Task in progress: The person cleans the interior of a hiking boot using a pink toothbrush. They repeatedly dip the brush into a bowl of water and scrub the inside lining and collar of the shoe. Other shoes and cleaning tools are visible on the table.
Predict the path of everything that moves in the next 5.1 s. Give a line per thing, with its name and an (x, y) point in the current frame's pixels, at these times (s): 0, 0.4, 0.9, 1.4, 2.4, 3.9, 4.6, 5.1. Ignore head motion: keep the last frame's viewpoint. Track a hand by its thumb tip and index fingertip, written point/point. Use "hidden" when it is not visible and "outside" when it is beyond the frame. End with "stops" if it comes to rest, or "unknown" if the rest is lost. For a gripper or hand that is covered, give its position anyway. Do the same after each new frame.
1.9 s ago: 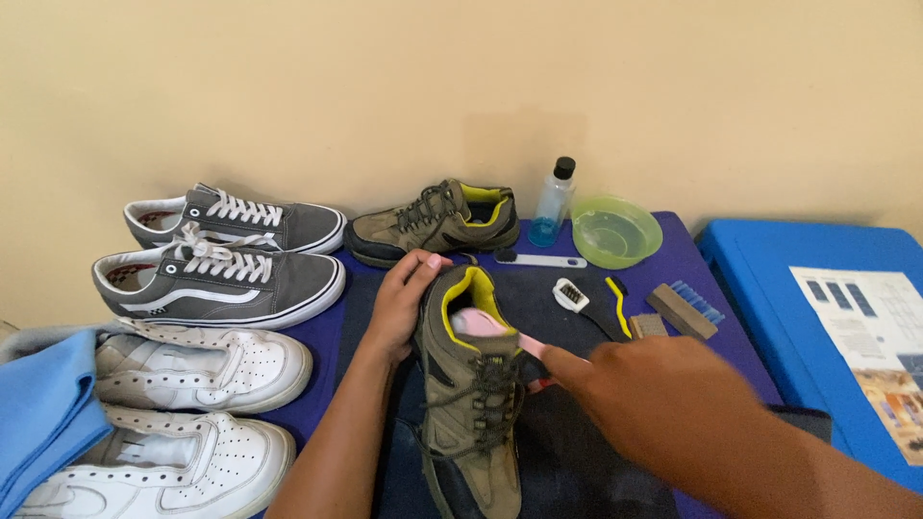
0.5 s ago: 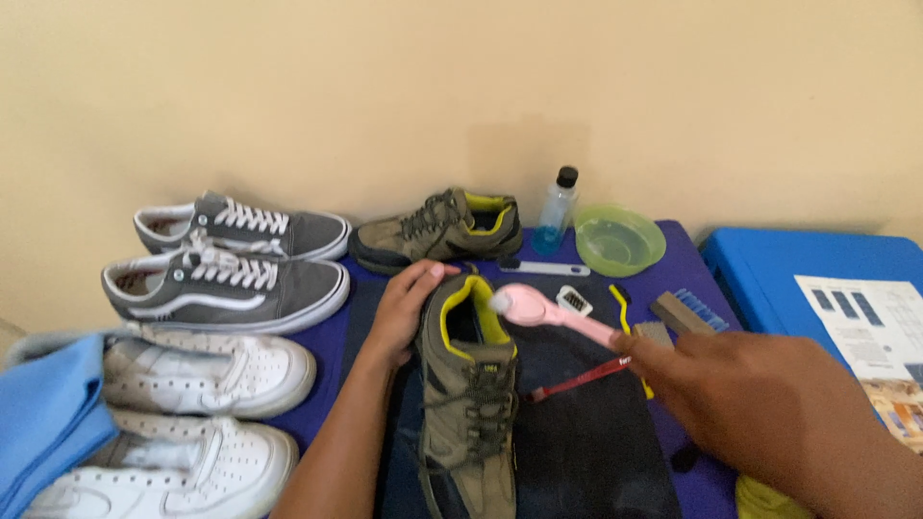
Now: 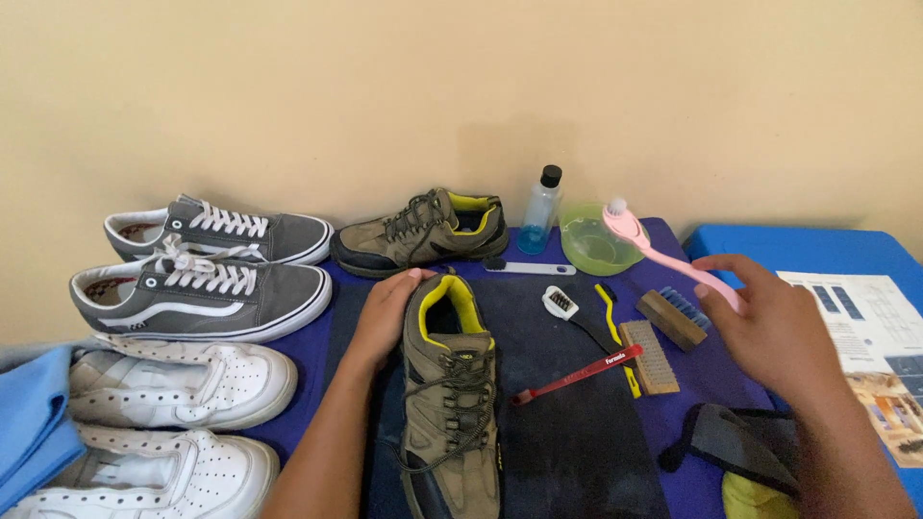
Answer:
pink long-handled brush: (671, 261) (633, 260) (652, 259) (659, 254) (477, 294) (430, 285) (442, 260) (445, 276)
left hand: (417, 272)/(440, 281) (420, 274)/(441, 279) (416, 273)/(440, 283) (418, 272)/(440, 279) (419, 272)/(457, 280) (429, 276)/(448, 288) (433, 282)/(455, 292) (427, 284)/(445, 298)
right hand: (705, 292)/(697, 269) (648, 270)/(651, 267) (681, 278)/(661, 283) (674, 284)/(663, 281) (489, 295)/(506, 304) (450, 267)/(457, 273) (468, 233)/(478, 247) (470, 262)/(483, 260)

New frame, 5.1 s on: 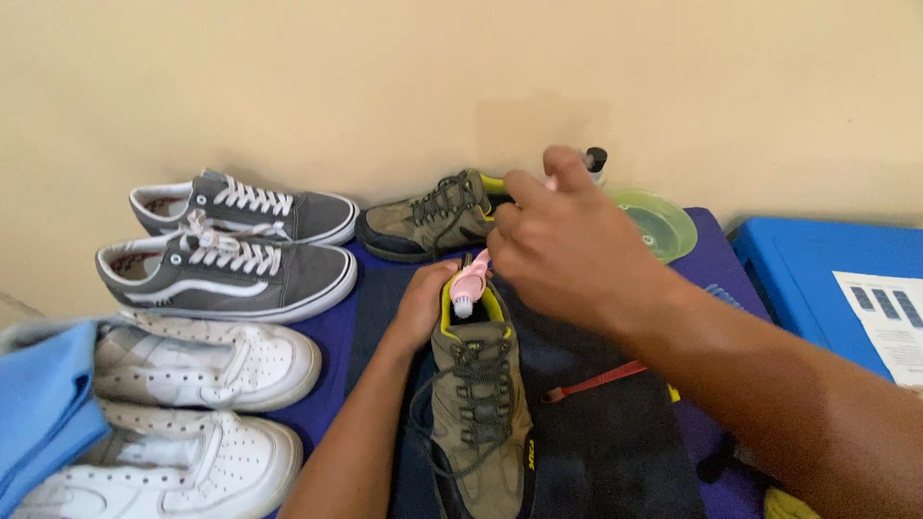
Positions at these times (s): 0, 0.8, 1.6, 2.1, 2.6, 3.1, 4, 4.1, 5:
pink long-handled brush: (480, 264) (464, 302) (496, 282) (498, 298) (459, 295) (461, 300) (475, 263) (482, 267) (481, 295)
left hand: (454, 267)/(471, 283) (452, 268)/(474, 270) (466, 261)/(491, 272) (467, 258)/(489, 268) (456, 251)/(467, 276) (459, 260)/(469, 283) (464, 259)/(475, 287) (450, 255)/(464, 277) (450, 255)/(462, 282)
right hand: (508, 250)/(523, 249) (488, 300)/(495, 291) (538, 253)/(555, 271) (541, 278)/(561, 291) (484, 293)/(487, 297) (488, 272)/(487, 278) (499, 244)/(510, 250) (512, 254)/(521, 261) (501, 290)/(517, 296)

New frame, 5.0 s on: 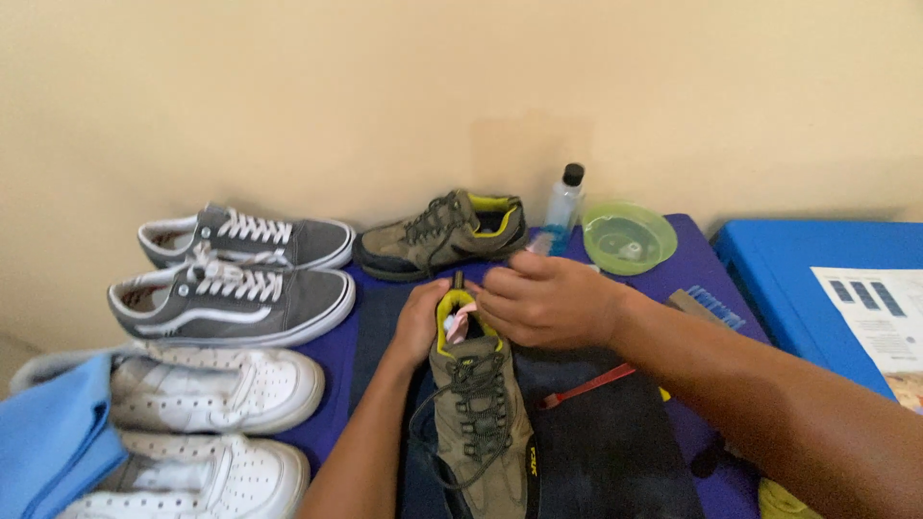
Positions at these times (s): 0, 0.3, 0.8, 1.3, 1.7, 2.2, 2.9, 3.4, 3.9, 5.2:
pink long-handled brush: (466, 311) (456, 314) (470, 308) (668, 243) (665, 241) (664, 257) (528, 290) (464, 294) (466, 282) (476, 316)
left hand: (441, 278)/(455, 303) (445, 285)/(460, 301) (450, 289)/(461, 301) (446, 282)/(480, 292) (447, 284)/(478, 288) (446, 282)/(478, 288) (438, 275)/(479, 293) (450, 285)/(463, 313) (452, 274)/(467, 307) (456, 284)/(487, 289)
right hand: (483, 305)/(499, 309) (474, 278)/(479, 285) (496, 284)/(501, 285) (693, 237)/(733, 256) (685, 232)/(722, 255) (694, 254)/(720, 283) (539, 294)/(577, 292) (485, 285)/(504, 287) (493, 269)/(512, 274) (491, 319)/(503, 317)

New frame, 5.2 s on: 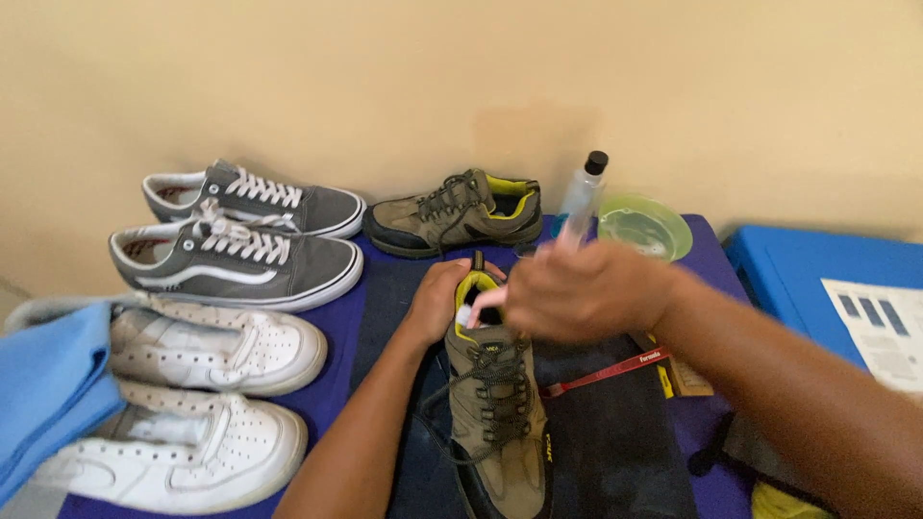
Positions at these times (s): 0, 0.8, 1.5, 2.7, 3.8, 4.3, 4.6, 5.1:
pink long-handled brush: (496, 296) (515, 263) (515, 264) (508, 282) (571, 252) (563, 254) (560, 246) (575, 276)
left hand: (469, 262)/(500, 271) (472, 259)/(496, 277) (463, 256)/(475, 288) (470, 265)/(497, 278) (449, 274)/(462, 264) (448, 265)/(460, 265) (473, 254)/(496, 270) (489, 269)/(495, 286)
right hand: (513, 300)/(524, 299) (535, 264)/(545, 259) (528, 267)/(546, 263) (521, 282)/(541, 284) (593, 248)/(604, 250) (580, 250)/(592, 254) (580, 243)/(591, 246) (597, 276)/(608, 276)

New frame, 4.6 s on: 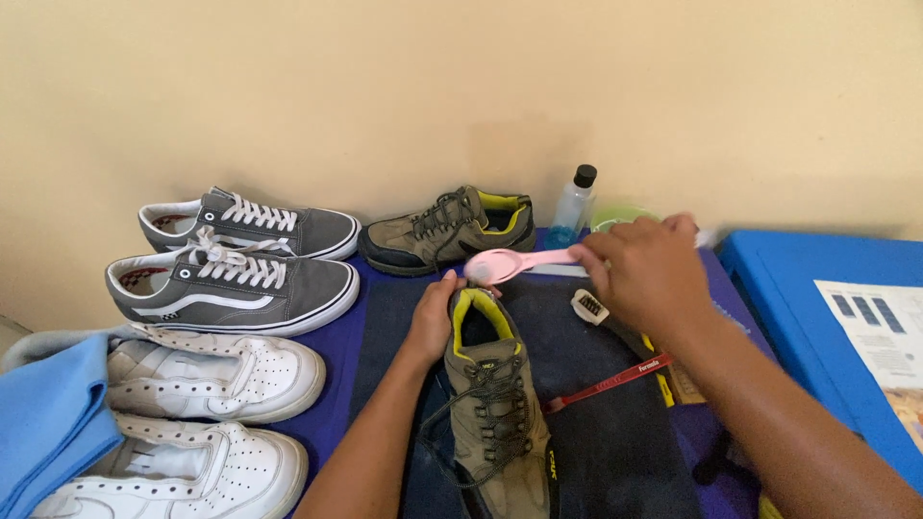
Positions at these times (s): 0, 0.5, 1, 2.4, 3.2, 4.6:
pink long-handled brush: (560, 257) (575, 285) (593, 295) (561, 308) (555, 317) (613, 347)
olive hiking boot with yellow lining: (495, 407) (516, 402) (525, 412) (529, 404) (527, 399) (456, 290)
left hand: (474, 267)/(497, 282) (490, 281)/(497, 298) (496, 301)/(504, 297) (490, 296)/(496, 294) (488, 298)/(494, 293) (353, 252)/(355, 242)
right hand: (579, 253)/(590, 255) (597, 285)/(608, 285) (606, 305)/(627, 302) (579, 309)/(587, 308) (568, 313)/(577, 317) (611, 401)/(616, 378)

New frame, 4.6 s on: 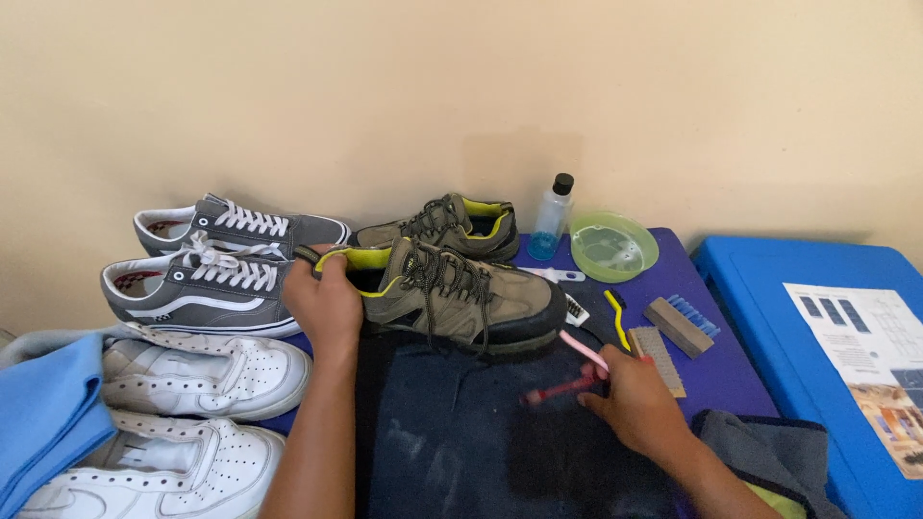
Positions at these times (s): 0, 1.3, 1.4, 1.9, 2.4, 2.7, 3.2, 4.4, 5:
pink long-handled brush: (586, 350) (656, 270) (656, 269) (600, 266) (644, 278) (637, 273) (641, 270) (642, 280) (667, 396)
olive hiking boot with yellow lining: (436, 296) (541, 299) (539, 299) (501, 348) (487, 342) (507, 370) (503, 372) (510, 350) (515, 358)
red toothbrush: (565, 386) (606, 395) stops
left hand: (336, 259)/(338, 250) (485, 311)/(480, 286) (485, 311)/(480, 286) (486, 339)/(507, 308) (491, 322)/(490, 301) (499, 327)/(496, 313) (507, 338)/(516, 313) (488, 314)/(500, 293) (503, 340)/(524, 310)
right hand: (584, 403)/(589, 380) (599, 283)/(625, 285) (601, 282)/(625, 279) (565, 296)/(584, 300) (654, 308)/(657, 292) (646, 298)/(644, 275) (665, 265)/(637, 257) (656, 295)/(648, 276) (710, 438)/(670, 392)

